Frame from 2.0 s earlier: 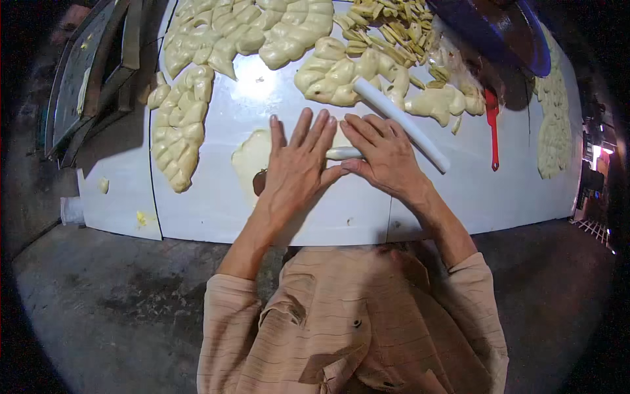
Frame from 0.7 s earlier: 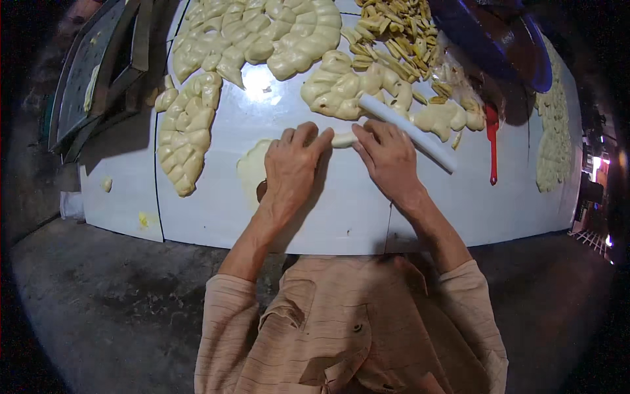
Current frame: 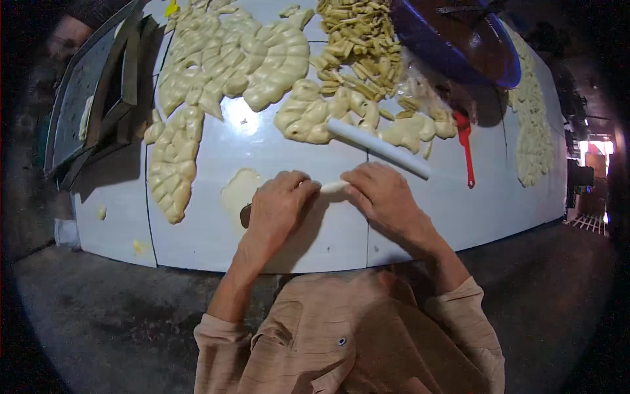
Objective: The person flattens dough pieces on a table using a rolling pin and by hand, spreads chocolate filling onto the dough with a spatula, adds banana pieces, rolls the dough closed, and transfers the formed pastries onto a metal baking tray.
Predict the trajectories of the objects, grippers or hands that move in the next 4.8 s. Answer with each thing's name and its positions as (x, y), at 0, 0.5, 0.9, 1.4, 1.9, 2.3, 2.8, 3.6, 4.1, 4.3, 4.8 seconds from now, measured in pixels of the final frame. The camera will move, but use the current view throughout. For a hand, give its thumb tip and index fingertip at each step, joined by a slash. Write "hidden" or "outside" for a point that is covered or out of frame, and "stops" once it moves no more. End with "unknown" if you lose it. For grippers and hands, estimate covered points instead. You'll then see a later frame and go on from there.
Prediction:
rolled dough log: (332, 187) (338, 211) stops
left hand: (309, 199)/(315, 187) (309, 221)/(310, 197) (267, 247)/(261, 237) (254, 251)/(245, 242) (256, 248)/(252, 240) (261, 247)/(255, 238) (263, 245)/(259, 237) (254, 226)/(246, 214) (251, 226)/(247, 210) (240, 226)/(236, 208) (241, 215)/(235, 197)
right hand: (348, 191)/(346, 178) (389, 139)/(388, 127) (376, 92)/(379, 88) (367, 136)/(369, 131) (265, 213)/(273, 207) (268, 222)/(269, 212) (278, 236)/(275, 226) (266, 218)/(263, 206) (274, 214)/(266, 201) (270, 213)/(264, 199) (268, 210)/(258, 186)

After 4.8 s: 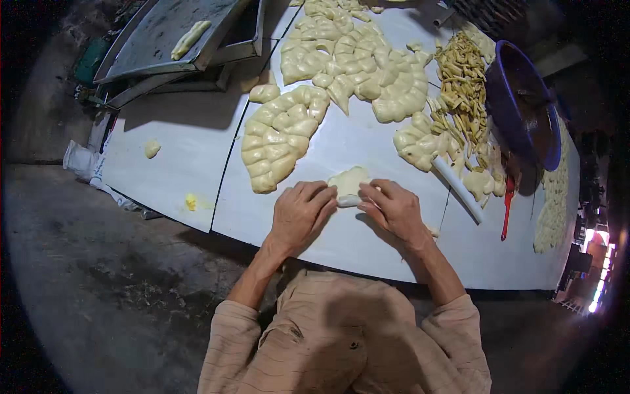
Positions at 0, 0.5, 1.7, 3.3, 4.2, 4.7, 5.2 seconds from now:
rolled dough log: (433, 232) (433, 232) (433, 232) (433, 232) (425, 226) (423, 230) (432, 219)
dough piece with chocolate filling: (348, 191) (351, 186) (349, 177) (420, 206) stops
left hand: (332, 207)/(334, 188) (342, 220)/(347, 185) (332, 191)/(338, 177) (403, 206)/(404, 198) (403, 225)/(406, 215) (401, 228)/(402, 221) (402, 220)/(407, 214)
right hand: (361, 210)/(362, 186) (361, 210)/(360, 197) (367, 188)/(363, 175) (435, 204)/(432, 199) (429, 235)/(431, 224) (423, 242)/(428, 233) (439, 231)/(442, 223)

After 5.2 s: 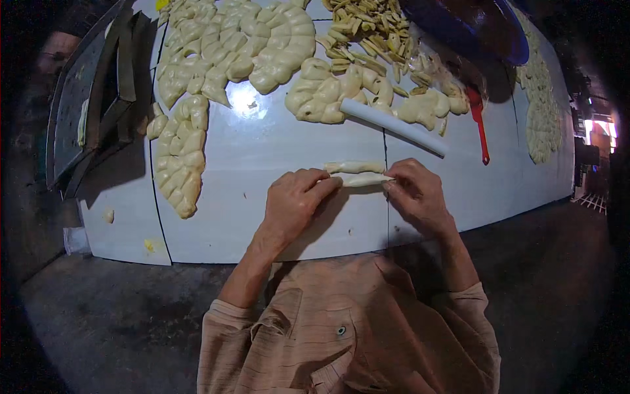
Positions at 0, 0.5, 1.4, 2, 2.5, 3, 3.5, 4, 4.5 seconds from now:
rolled dough log: (359, 180) (355, 178) (361, 179) (233, 153) (74, 131) (95, 119) (73, 128) (72, 136) (72, 136)
dough piece with chocolate filling: (354, 167) (354, 167) (361, 172) (225, 148) (72, 132) (93, 121) (72, 129) (70, 137) (70, 137)
left hand: (333, 189)/(335, 180) (334, 181)/(328, 169) (327, 177)/(331, 167) (207, 183)/(201, 168) (66, 156)/(66, 154) (89, 136)/(87, 133) (76, 140)/(71, 136) (107, 231)/(99, 226) (133, 258)/(127, 251)
right hand: (386, 185)/(387, 174) (382, 181)/(381, 172) (379, 182)/(379, 167) (254, 134)/(249, 118) (75, 112)/(78, 108) (89, 108)/(95, 98) (65, 117)/(68, 106) (168, 261)/(151, 238) (280, 220)/(288, 189)

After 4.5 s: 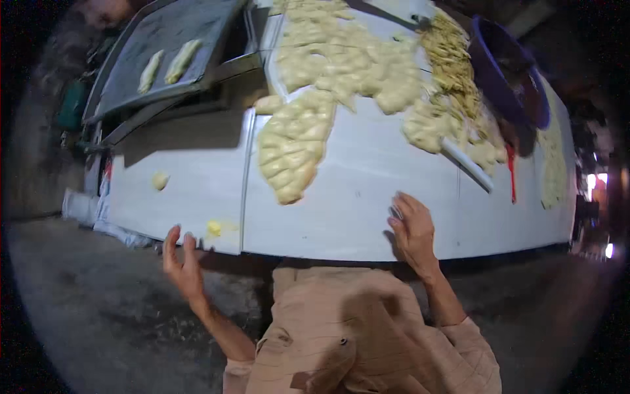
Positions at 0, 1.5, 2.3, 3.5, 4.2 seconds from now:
plain pale dough piece: hidden (387, 101) (385, 196) (369, 204) (369, 202)
left hand: (186, 233)/(177, 223) (274, 176)/(267, 163) (333, 182)/(330, 166) (377, 238)/(376, 205) (391, 234)/(379, 200)
right hand: (382, 223)/(394, 197) (375, 109)/(381, 93) (387, 185)/(387, 179) (378, 236)/(382, 202) (465, 186)/(475, 175)

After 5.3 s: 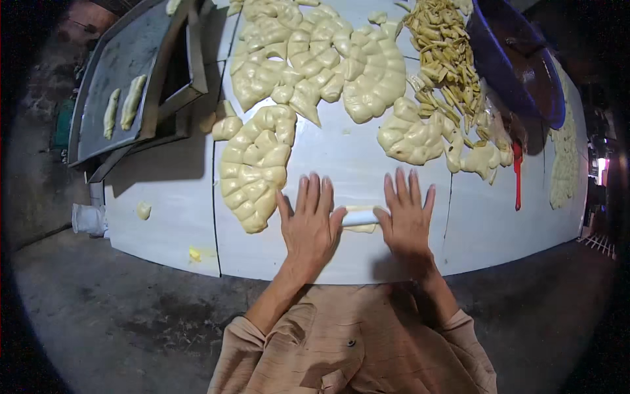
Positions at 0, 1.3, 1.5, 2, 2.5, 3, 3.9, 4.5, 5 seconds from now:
white rolling pin: (360, 218) (347, 238) (355, 222) (356, 185) (362, 194) (357, 215) (409, 219) (475, 194) (475, 194)
plain pale dough piece: (358, 221) (337, 213) (344, 210) (336, 214) (336, 214) (342, 211) (361, 215) (356, 218) (352, 216)
left hand: (338, 208)/(322, 177) (331, 244)/(318, 212) (335, 224)/(319, 190) (329, 146)/(313, 116) (330, 165)/(316, 130) (336, 188)/(318, 146) (329, 247)/(311, 211) (364, 220)/(341, 175) (337, 238)/(314, 200)
right hand: (371, 207)/(382, 176) (359, 241)/(353, 221) (356, 230)/(354, 199) (360, 153)/(369, 121) (363, 204)/(374, 190) (364, 204)/(372, 174) (413, 229)/(424, 208) (351, 223)/(360, 177) (381, 239)/(387, 207)

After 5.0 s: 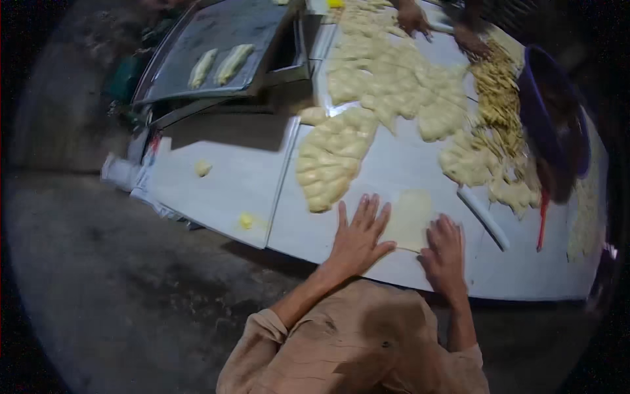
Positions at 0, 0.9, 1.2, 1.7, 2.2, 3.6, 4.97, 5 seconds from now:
white rolling pin: (484, 218) (484, 218) (484, 218) (484, 218) (507, 227) (463, 238) (473, 200) (484, 203)
plain pale dough piece: (319, 204) (308, 207) (457, 245) (453, 236) (455, 235) (460, 230) stops
left hand: (387, 240)/(377, 201) (313, 201)/(309, 188) (452, 247)/(447, 231) (448, 260)/(448, 227) (449, 273)/(450, 240) (455, 234)/(451, 200) (465, 162)/(463, 131) (460, 170)/(459, 140)
right hand: (424, 250)/(435, 223) (489, 231)/(500, 212) (456, 243)/(453, 229) (442, 268)/(455, 230) (497, 235)/(510, 218) (462, 249)/(469, 221) (475, 221)/(480, 199) (481, 221)/(488, 200)

